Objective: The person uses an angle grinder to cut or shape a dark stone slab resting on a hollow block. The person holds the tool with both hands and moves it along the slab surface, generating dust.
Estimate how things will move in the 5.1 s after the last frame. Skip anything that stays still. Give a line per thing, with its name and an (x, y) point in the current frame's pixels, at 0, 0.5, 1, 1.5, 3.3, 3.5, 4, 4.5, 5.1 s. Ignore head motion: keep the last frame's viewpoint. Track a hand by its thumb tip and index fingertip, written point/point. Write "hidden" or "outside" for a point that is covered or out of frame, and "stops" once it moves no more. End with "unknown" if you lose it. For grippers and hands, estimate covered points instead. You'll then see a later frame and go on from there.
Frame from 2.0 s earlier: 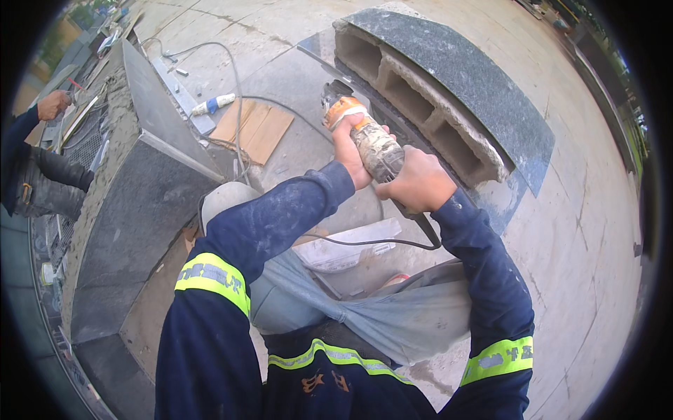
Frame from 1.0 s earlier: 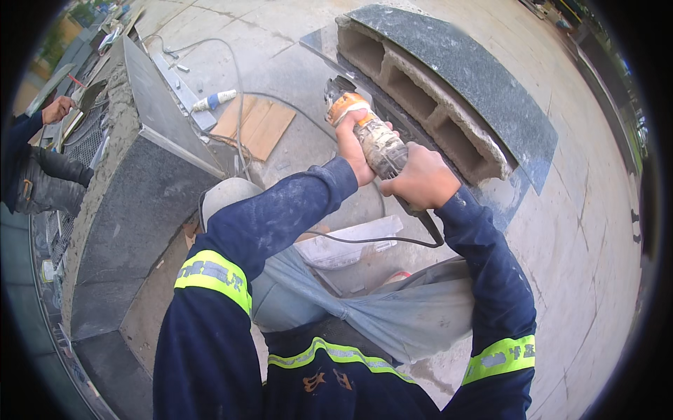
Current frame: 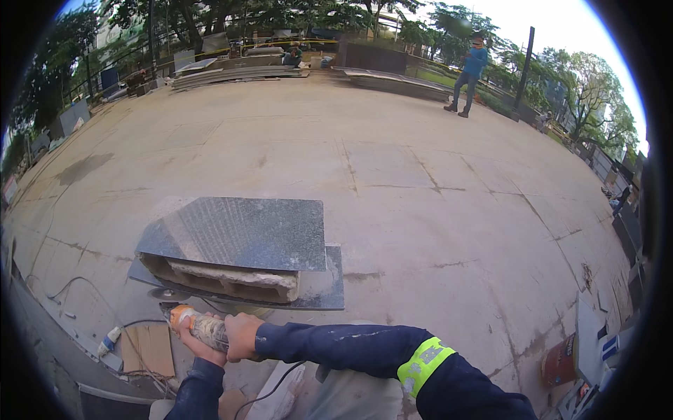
orange and white angle grinder: (202, 328) (206, 328) (208, 321) (210, 321) (211, 324) (213, 325) (218, 329) (214, 327) (210, 322)
left hand: (184, 316)/(204, 315) (190, 316)/(209, 312) (189, 309)/(206, 304) (192, 310)/(212, 303) (190, 311)/(213, 307) (191, 312)/(214, 308) (196, 318)/(218, 312) (193, 315)/(215, 310) (190, 310)/(212, 306)
right hand: (235, 357)/(237, 331) (239, 358)/(246, 331) (237, 350)/(245, 322) (244, 351)/(251, 325) (240, 354)/(249, 327) (243, 355)/(252, 328) (254, 359)/(259, 332) (249, 357)/(255, 332) (239, 352)/(249, 325)

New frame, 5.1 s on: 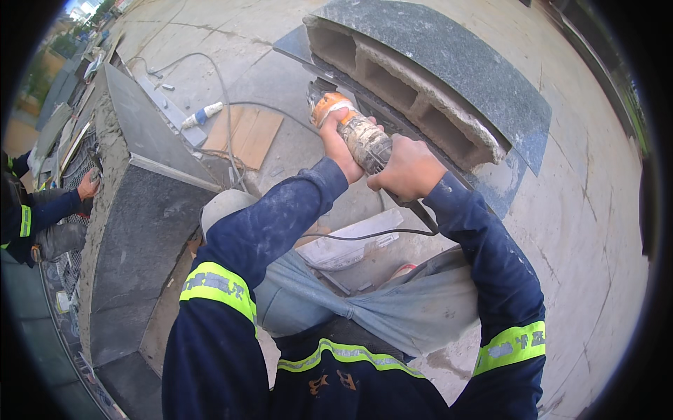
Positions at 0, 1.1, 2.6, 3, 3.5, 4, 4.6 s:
orange and white angle grinder: (357, 132) (369, 147) (361, 136) (364, 144) (369, 147) (361, 137) (359, 132)
left hand: (341, 108)/(367, 117) (351, 120)/(379, 130) (344, 111)/(371, 120) (348, 116)/(375, 125) (352, 121)/(379, 129) (346, 113)/(370, 120) (344, 109)/(369, 117)
right hand: (374, 184)/(399, 161) (387, 205)/(412, 177) (378, 190)/(405, 166) (384, 199)/(410, 175) (389, 209)/(415, 180) (382, 192)/(408, 168) (381, 189)/(402, 164)

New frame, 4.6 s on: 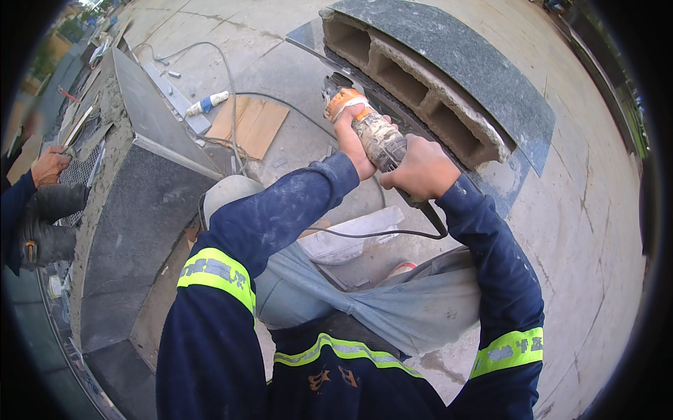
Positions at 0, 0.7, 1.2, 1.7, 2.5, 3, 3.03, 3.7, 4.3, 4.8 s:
orange and white angle grinder: (370, 127) (378, 140) (381, 144) (372, 132) (374, 132) (381, 143) (381, 144) (377, 137) stops
left hand: (357, 104)/(379, 113) (364, 113)/(386, 122) (366, 116)/(392, 127) (359, 107)/(383, 118) (360, 107)/(384, 119) (366, 116)/(390, 125) (366, 116)/(391, 126) (362, 111)/(387, 122) stops
right hand: (389, 183)/(410, 161) (397, 200)/(420, 174) (399, 203)/(424, 180) (390, 187)/(414, 165) (391, 190)/(417, 168) (399, 202)/(423, 178) (399, 203)/(423, 178) (396, 196)/(419, 171) (388, 185)/(411, 161) (392, 192)/(417, 169)

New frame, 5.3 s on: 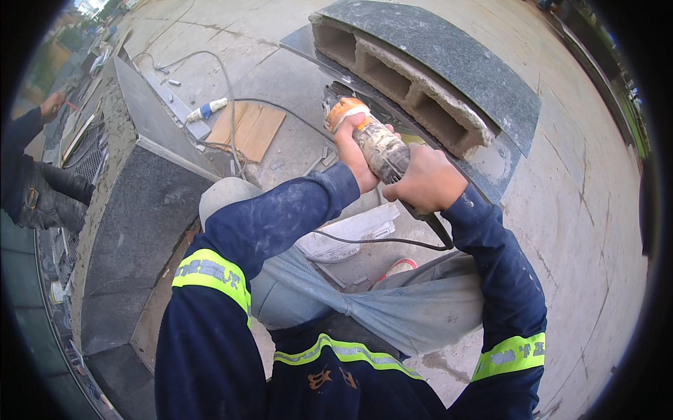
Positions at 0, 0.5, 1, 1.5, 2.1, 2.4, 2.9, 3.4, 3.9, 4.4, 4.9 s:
orange and white angle grinder: (372, 139) (373, 138) (366, 126) (366, 129) (372, 138) (375, 140) (368, 133) (366, 128) (368, 131) (374, 138) (373, 137)
left hand: (358, 113)/(383, 124) (358, 113)/(382, 122) (351, 104)/(375, 115) (354, 107)/(375, 114) (359, 114)/(382, 123) (360, 114)/(386, 125) (355, 109)/(376, 117) (353, 105)/(372, 113) (355, 107)/(375, 115) (360, 113)/(385, 123) (360, 113)/(384, 122)
right hand: (390, 193)/(415, 171) (390, 193)/(414, 173) (382, 177)/(401, 159) (384, 181)/(404, 161) (391, 192)/(412, 172) (394, 195)/(413, 176) (388, 187)/(411, 167) (383, 177)/(404, 159) (386, 186)/(410, 166) (392, 196)/(420, 168) (395, 193)/(419, 168)

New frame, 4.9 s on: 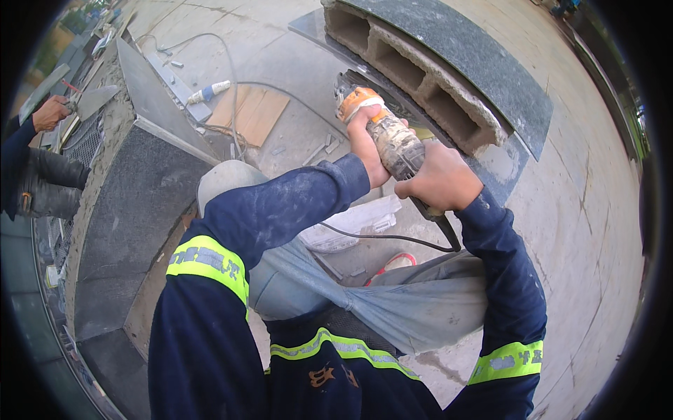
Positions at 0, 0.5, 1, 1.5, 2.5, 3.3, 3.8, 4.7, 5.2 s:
right hand: (404, 190)/(428, 166) (397, 175)/(416, 161) (398, 176)/(417, 160) (402, 187)/(425, 168) (401, 185)/(426, 165) (396, 180)/(419, 164) (402, 193)/(427, 170) (400, 191)/(426, 170) (396, 178)/(419, 162)

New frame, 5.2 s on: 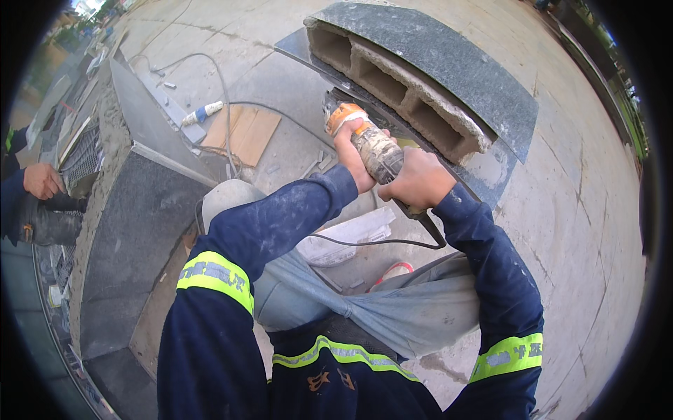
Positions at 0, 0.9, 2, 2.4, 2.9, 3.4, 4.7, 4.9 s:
orange and white angle grinder: (369, 141) (379, 154) (372, 143) (378, 149) (381, 156) stops
left hand: (356, 118)/(379, 128) (363, 127)/(389, 138) (358, 120)/(383, 130) (361, 124)/(387, 135) (366, 129)/(392, 141) stops
right hand: (386, 194)/(408, 175) (394, 211)/(419, 184) (387, 197)/(409, 176) (392, 204)/(416, 180) (397, 212)/(423, 188) (396, 211)/(422, 186) (395, 208)/(421, 185) (398, 214)/(423, 187)

